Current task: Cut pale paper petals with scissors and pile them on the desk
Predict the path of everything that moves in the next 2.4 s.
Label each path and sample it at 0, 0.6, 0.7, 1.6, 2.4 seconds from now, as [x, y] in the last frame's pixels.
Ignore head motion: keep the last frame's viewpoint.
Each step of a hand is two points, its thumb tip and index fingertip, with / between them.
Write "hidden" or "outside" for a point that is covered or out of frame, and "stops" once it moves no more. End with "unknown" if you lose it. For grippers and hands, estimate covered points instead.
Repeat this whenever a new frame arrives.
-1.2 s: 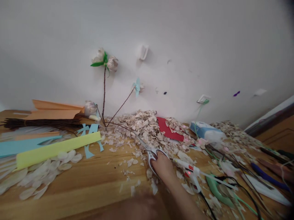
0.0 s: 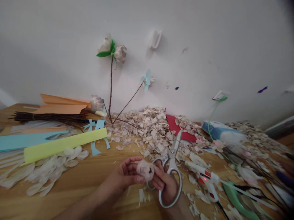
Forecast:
silver scissors: [171, 161] [166, 162] [166, 162] [162, 167] [161, 171]
pale papery petal piece: [145, 170] [141, 177] [141, 179] [136, 167] [137, 166]
left hand: [143, 179]/[141, 160] [145, 186]/[144, 168] [146, 193]/[144, 166] [139, 166]/[132, 155] [141, 170]/[131, 159]
right hand: [156, 168]/[160, 174] [151, 170]/[156, 176] [149, 170]/[155, 177] [143, 174]/[147, 180] [145, 172]/[144, 171]

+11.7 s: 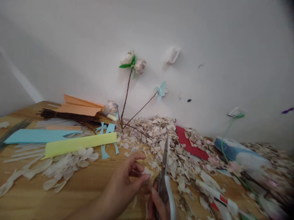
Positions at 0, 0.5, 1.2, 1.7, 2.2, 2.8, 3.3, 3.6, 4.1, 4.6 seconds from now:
pale papery petal piece: [147, 182] [148, 184] [149, 186] [149, 189] [150, 191] [150, 189] [150, 192] [152, 192] [149, 187] [150, 187]
left hand: [148, 174]/[146, 159] [148, 173]/[141, 164] [150, 179]/[141, 162] [151, 181]/[140, 159] [152, 181]/[141, 160] [152, 181]/[141, 160] [153, 181]/[143, 160] [151, 179]/[143, 164] [148, 178]/[139, 160] [144, 178]/[142, 162]

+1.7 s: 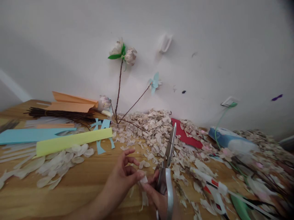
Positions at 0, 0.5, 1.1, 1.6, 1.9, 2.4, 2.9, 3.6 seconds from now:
silver scissors: [166, 167] [167, 168] [165, 167] [165, 167] [168, 168] [164, 167] [163, 168] [154, 167]
left hand: [144, 171]/[134, 152] [145, 172]/[136, 152] [145, 171]/[135, 152] [146, 171]/[138, 153] [145, 170]/[138, 156] [141, 169]/[134, 153] [138, 169]/[136, 154] [146, 175]/[145, 163]
right hand: [143, 181]/[152, 179] [144, 182]/[152, 179] [144, 182]/[152, 177] [148, 179]/[153, 176] [150, 177]/[155, 175] [144, 180]/[151, 175] [149, 182]/[150, 178] [148, 175]/[139, 182]

